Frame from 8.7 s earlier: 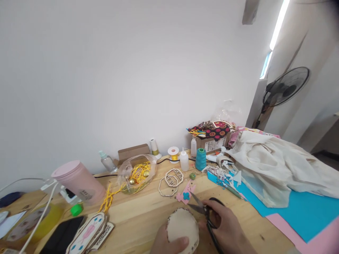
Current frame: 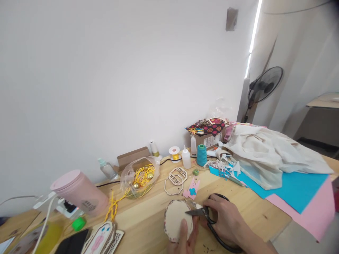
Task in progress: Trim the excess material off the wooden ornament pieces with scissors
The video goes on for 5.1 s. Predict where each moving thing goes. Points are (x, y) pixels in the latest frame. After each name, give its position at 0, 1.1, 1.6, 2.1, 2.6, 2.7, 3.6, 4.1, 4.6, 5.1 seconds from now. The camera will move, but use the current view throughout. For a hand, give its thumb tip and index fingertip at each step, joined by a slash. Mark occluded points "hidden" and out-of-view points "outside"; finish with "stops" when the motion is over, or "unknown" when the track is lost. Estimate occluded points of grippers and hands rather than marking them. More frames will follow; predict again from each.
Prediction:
round wooden ornament with patterned fabric edge: (179, 221) hidden hidden (179, 224) (186, 197) (187, 193) (188, 194) (179, 190) stops
black-handled scissors: (207, 212) (207, 211) (210, 215) (211, 202) (208, 194) (207, 193) (206, 197) (211, 189) (210, 194) (209, 195)
right hand: (208, 219)/(203, 210) (209, 219)/(203, 210) (216, 221)/(207, 215) (209, 207)/(205, 199) (196, 197)/(195, 187) (196, 194)/(195, 185) (197, 199)/(196, 188) (205, 194)/(204, 184) (208, 196)/(207, 193) (209, 199)/(207, 195)

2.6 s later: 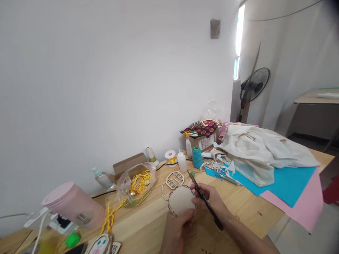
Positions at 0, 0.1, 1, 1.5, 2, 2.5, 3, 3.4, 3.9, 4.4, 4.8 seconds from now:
round wooden ornament with patterned fabric edge: (182, 202) (182, 198) (184, 198) (175, 195) (179, 198) stops
left hand: (193, 206)/(182, 192) (195, 202)/(183, 189) (186, 196)/(191, 198) (179, 192)/(182, 190) (185, 195)/(187, 196) (183, 196)/(184, 195) (183, 197)/(183, 194) (182, 197)/(184, 195) (182, 197)/(183, 195) (182, 197)/(181, 194) (184, 198)/(184, 197)
right hand: (191, 201)/(190, 191) (191, 197)/(190, 188) (192, 203)/(192, 192) (201, 197)/(200, 187) (205, 199)/(203, 196) (206, 201)/(203, 198) (204, 200)/(202, 195) (204, 201)/(202, 196) (204, 203)/(203, 196) (204, 208)/(202, 200) (204, 204)/(202, 198)

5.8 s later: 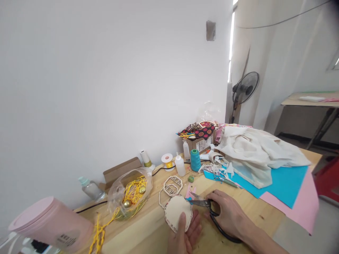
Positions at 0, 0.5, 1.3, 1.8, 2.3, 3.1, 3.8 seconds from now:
round wooden ornament with patterned fabric edge: (179, 214) (178, 214) (179, 217) (183, 223) (183, 223) (185, 218) (180, 219)
black-handled scissors: (208, 204) (205, 211) (206, 210) (205, 205) (205, 199) (204, 204) (205, 205)
left hand: (186, 213)/(186, 208) (185, 213)/(178, 205) (183, 214)/(183, 211) (191, 221)/(189, 215) (193, 219)/(190, 219) (194, 216)/(194, 216) (190, 215)/(193, 215)
right hand: (208, 213)/(206, 205) (204, 218)/(206, 212) (205, 221)/(205, 210) (207, 216)/(207, 209) (205, 206)/(203, 198) (196, 205)/(194, 197) (210, 214)/(206, 205)

